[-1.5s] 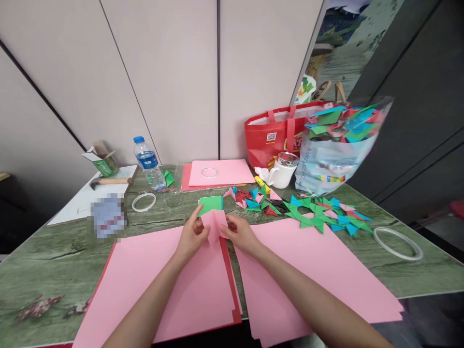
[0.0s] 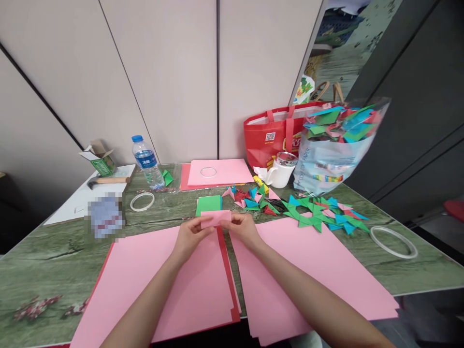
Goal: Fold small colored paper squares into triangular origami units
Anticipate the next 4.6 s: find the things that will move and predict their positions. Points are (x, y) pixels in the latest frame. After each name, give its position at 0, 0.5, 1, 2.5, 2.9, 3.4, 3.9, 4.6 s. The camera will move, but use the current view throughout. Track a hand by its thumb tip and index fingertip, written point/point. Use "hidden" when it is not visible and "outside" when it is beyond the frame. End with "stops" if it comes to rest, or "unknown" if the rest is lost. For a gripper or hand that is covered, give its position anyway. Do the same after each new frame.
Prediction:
left hand: (214, 228)/(214, 219) (213, 225)/(211, 226) (212, 225)/(203, 205) (211, 225)/(212, 220) (211, 224)/(212, 222) (211, 223)/(211, 222) (212, 223)/(212, 223) (220, 232)/(219, 228)
right hand: (221, 222)/(220, 225) (219, 225)/(221, 211) (218, 226)/(220, 216) (219, 225)/(217, 223) (219, 225)/(218, 221) (219, 225)/(220, 223) stops

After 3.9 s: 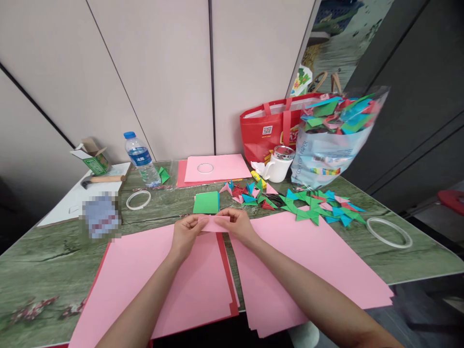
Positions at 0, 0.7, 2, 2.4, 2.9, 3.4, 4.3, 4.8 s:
left hand: (209, 220)/(209, 220) (217, 229)/(216, 224) (213, 225)/(217, 212) (213, 224)/(204, 202) (216, 229)/(220, 219) (211, 224)/(213, 214) (206, 221)/(206, 210) (204, 219)/(205, 209)

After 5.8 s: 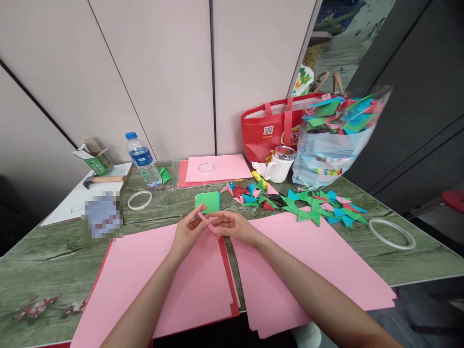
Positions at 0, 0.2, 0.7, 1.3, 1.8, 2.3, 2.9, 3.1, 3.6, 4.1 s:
small pink paper square: (208, 223) (210, 223) (216, 215) (217, 213) (213, 215) (217, 213) (212, 212) (213, 214) stops
left hand: (209, 220)/(205, 203) (211, 221)/(206, 203) (203, 218)/(201, 199) (215, 231)/(218, 224) (211, 225)/(206, 216) (211, 222)/(201, 202) (207, 218)/(205, 212) (209, 219)/(206, 215) (211, 221)/(208, 217) (211, 221)/(208, 220)
right hand: (216, 233)/(209, 216) (215, 244)/(209, 216) (221, 219)/(219, 209) (221, 221)/(218, 214) (215, 236)/(212, 215) (216, 228)/(215, 220) (217, 226)/(212, 216) (214, 236)/(210, 217) (214, 231)/(213, 218) (214, 230)/(213, 219)

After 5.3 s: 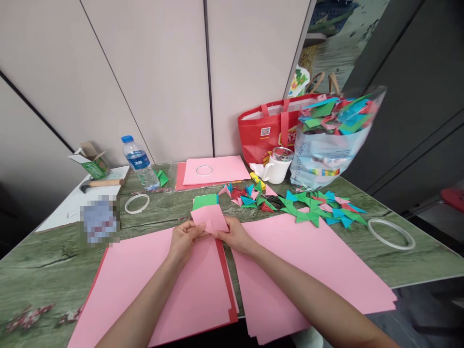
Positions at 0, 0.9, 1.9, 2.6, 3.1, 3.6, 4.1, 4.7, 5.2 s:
left hand: (206, 225)/(201, 229) (212, 228)/(210, 214) (205, 224)/(206, 215) (211, 227)/(209, 216) (208, 225)/(210, 215) (212, 230)/(212, 218) (213, 229)/(213, 222) (210, 230)/(209, 222) (205, 227)/(205, 217)
right hand: (213, 234)/(208, 226) (220, 222)/(219, 218) (212, 228)/(215, 229) (215, 223)/(217, 222) (216, 222)/(216, 222) (216, 223)/(216, 222) (214, 227)/(221, 208) (218, 226)/(221, 202) (219, 224)/(217, 221)

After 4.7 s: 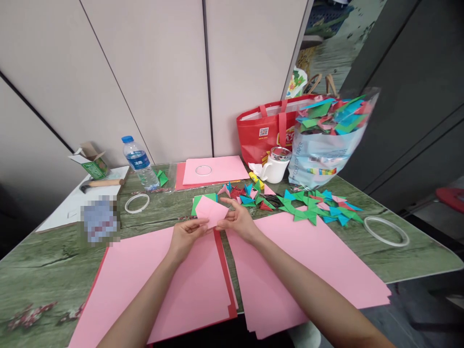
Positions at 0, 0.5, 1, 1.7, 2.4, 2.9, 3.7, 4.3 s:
small pink paper square: (211, 212) (213, 221) (209, 218) (213, 216) (214, 216) (214, 215) (214, 215) (212, 223)
left hand: (210, 228)/(209, 221) (205, 225)/(205, 216) (202, 221)/(202, 210) (207, 224)/(209, 215) (213, 228)/(210, 214) (211, 227)/(209, 214) (211, 229)/(208, 212) (206, 228)/(207, 216)
right hand: (218, 224)/(220, 201) (218, 223)/(216, 220) (219, 230)/(207, 224) (213, 227)/(218, 221) (214, 224)/(219, 220) (213, 225)/(219, 220) (213, 226)/(222, 214) (220, 218)/(217, 214)

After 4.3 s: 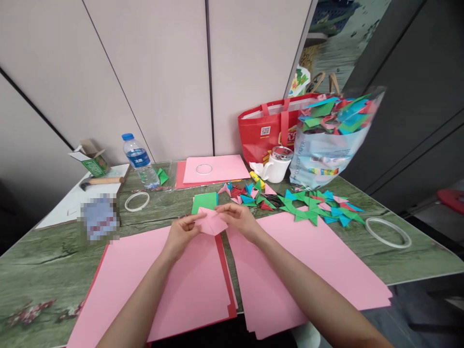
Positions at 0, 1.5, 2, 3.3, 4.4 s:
left hand: (206, 228)/(207, 215) (207, 226)/(208, 212) (213, 228)/(209, 211) (213, 230)/(209, 212) (205, 221)/(201, 207)
right hand: (221, 217)/(218, 213) (214, 225)/(217, 225) (213, 224)/(219, 222) (214, 220)/(218, 222) (222, 218)/(217, 215)

